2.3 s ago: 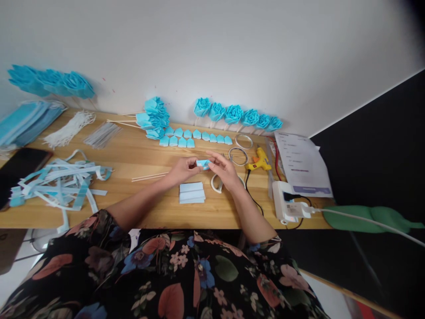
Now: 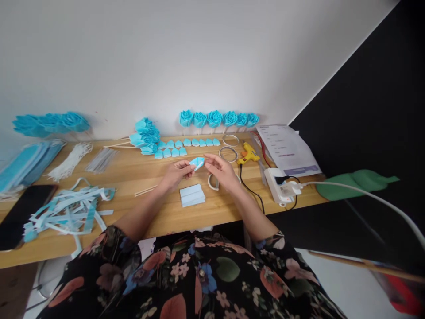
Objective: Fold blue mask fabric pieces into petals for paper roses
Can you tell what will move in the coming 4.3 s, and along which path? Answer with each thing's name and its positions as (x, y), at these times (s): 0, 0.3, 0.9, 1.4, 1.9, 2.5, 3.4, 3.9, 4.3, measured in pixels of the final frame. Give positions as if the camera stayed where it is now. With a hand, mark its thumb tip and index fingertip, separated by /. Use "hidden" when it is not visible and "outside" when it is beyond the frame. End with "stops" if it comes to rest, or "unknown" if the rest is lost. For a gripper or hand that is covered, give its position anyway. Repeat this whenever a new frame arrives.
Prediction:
folded blue fabric petal: (198, 163) (197, 161) (198, 162) (194, 151) (191, 149) stops
left hand: (197, 166)/(191, 170) (196, 164)/(192, 170) (195, 163)/(192, 171) (201, 170)/(199, 177) (202, 175)/(200, 179) (204, 175)/(200, 180) (203, 176)/(199, 181) (201, 170)/(199, 179) (202, 172)/(199, 180)
right hand: (205, 165)/(203, 156) (202, 160)/(201, 153) (197, 164)/(195, 156) (197, 150)/(194, 147) (193, 149)/(188, 140) (200, 144)/(196, 139) (198, 152)/(191, 148) (205, 199)/(201, 195) (199, 200)/(196, 199)

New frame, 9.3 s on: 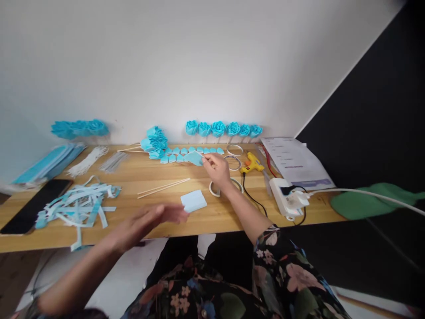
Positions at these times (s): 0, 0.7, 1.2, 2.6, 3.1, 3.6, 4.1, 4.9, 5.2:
pale blue mask fabric piece: (193, 159) (184, 167) (183, 170) (191, 170) stops
left hand: (163, 206)/(182, 209) (184, 165)/(188, 161) (185, 168)/(188, 162) (186, 169)/(183, 154) (188, 168)/(191, 170) (186, 168)/(186, 172) (189, 169)/(187, 176) (188, 174)/(190, 181) (190, 173)/(190, 180)
right hand: (203, 159)/(200, 162) (192, 168)/(187, 167) (193, 173)/(192, 172) (194, 171)/(193, 156) (193, 170)/(192, 156) (196, 176)/(184, 167) (193, 174)/(190, 175) (193, 172)/(195, 172) (192, 171)/(194, 162)

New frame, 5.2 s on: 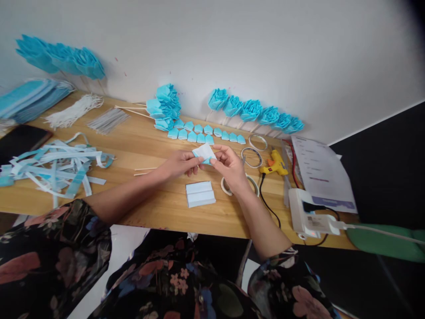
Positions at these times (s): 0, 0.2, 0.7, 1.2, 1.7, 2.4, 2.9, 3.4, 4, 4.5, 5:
pale blue mask fabric piece: (205, 154) (205, 153) (208, 156) (209, 157) (208, 168) (207, 165) (208, 166) (206, 161) (204, 166) stops
thin white tape roll: (251, 157) (251, 157) (251, 157) (251, 157) (251, 157) (251, 157) (251, 157) (251, 156) (251, 156) (237, 160) (215, 142)
left hand: (205, 160)/(202, 169) (207, 164)/(201, 167) (204, 158)/(199, 162) (206, 160)/(201, 167) (207, 167)/(201, 174) (204, 161)/(199, 171) (206, 164)/(200, 173) (205, 160)/(198, 170) (198, 153)/(201, 140) (232, 162)/(234, 161) (211, 142)/(214, 142)
right hand: (209, 160)/(213, 148) (210, 159)/(212, 145) (206, 163)/(207, 149) (208, 162)/(207, 150) (209, 161)/(208, 158) (210, 161)/(209, 153) (209, 162)/(208, 152) (246, 144)/(240, 138) (259, 160)/(253, 162) (241, 157)/(239, 164) (239, 181)/(245, 174)

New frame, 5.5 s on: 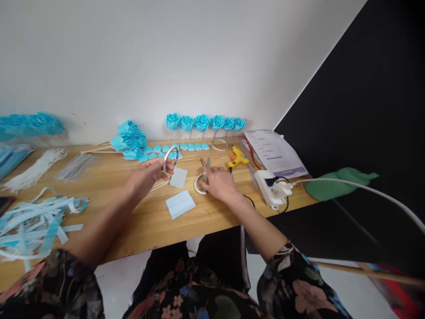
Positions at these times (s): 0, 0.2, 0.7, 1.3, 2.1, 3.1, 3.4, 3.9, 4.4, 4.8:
thin white tape roll: (171, 159) (168, 159) (167, 158) (166, 155) (162, 153) (160, 152) (161, 154) (161, 154) (172, 161) (175, 162)
white-handled scissors: (207, 173) (207, 173) (206, 173) (194, 158) (186, 159) (191, 156) (187, 163) (181, 172) stops
left hand: (166, 160)/(171, 162) (165, 159)/(171, 164) (163, 160)/(163, 169) (161, 158)/(169, 162) (156, 154)/(162, 162) (160, 158)/(165, 154) (157, 154)/(160, 162) (155, 153)/(163, 166) (171, 167)/(174, 173) (169, 170)/(177, 170)
right hand: (202, 181)/(205, 169) (207, 183)/(208, 171) (209, 183)/(211, 172) (205, 163)/(196, 164) (193, 169)/(182, 160) (187, 166)/(187, 154) (191, 168)/(181, 164) (189, 176)/(176, 178) stops

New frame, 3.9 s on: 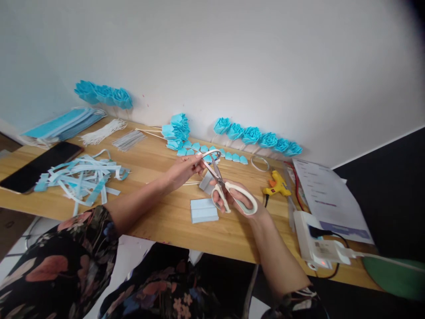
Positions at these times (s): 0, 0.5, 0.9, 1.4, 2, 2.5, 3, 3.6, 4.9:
thin white tape roll: (211, 157) (216, 167) (218, 169) (214, 164) (209, 155) (213, 165) (215, 165) (218, 167) (214, 166)
left hand: (203, 154)/(203, 167) (212, 173)/(211, 178) (208, 173)/(215, 176) (211, 168)/(210, 171) (201, 152)/(200, 167) (208, 165)/(202, 178) (210, 172)/(204, 182) (209, 170)/(212, 178) (206, 162)/(204, 176)
right hand: (229, 189)/(212, 185) (229, 190)/(209, 185) (229, 189)/(211, 184) (224, 196)/(209, 189) (229, 191)/(213, 187) (232, 191)/(213, 185) stops

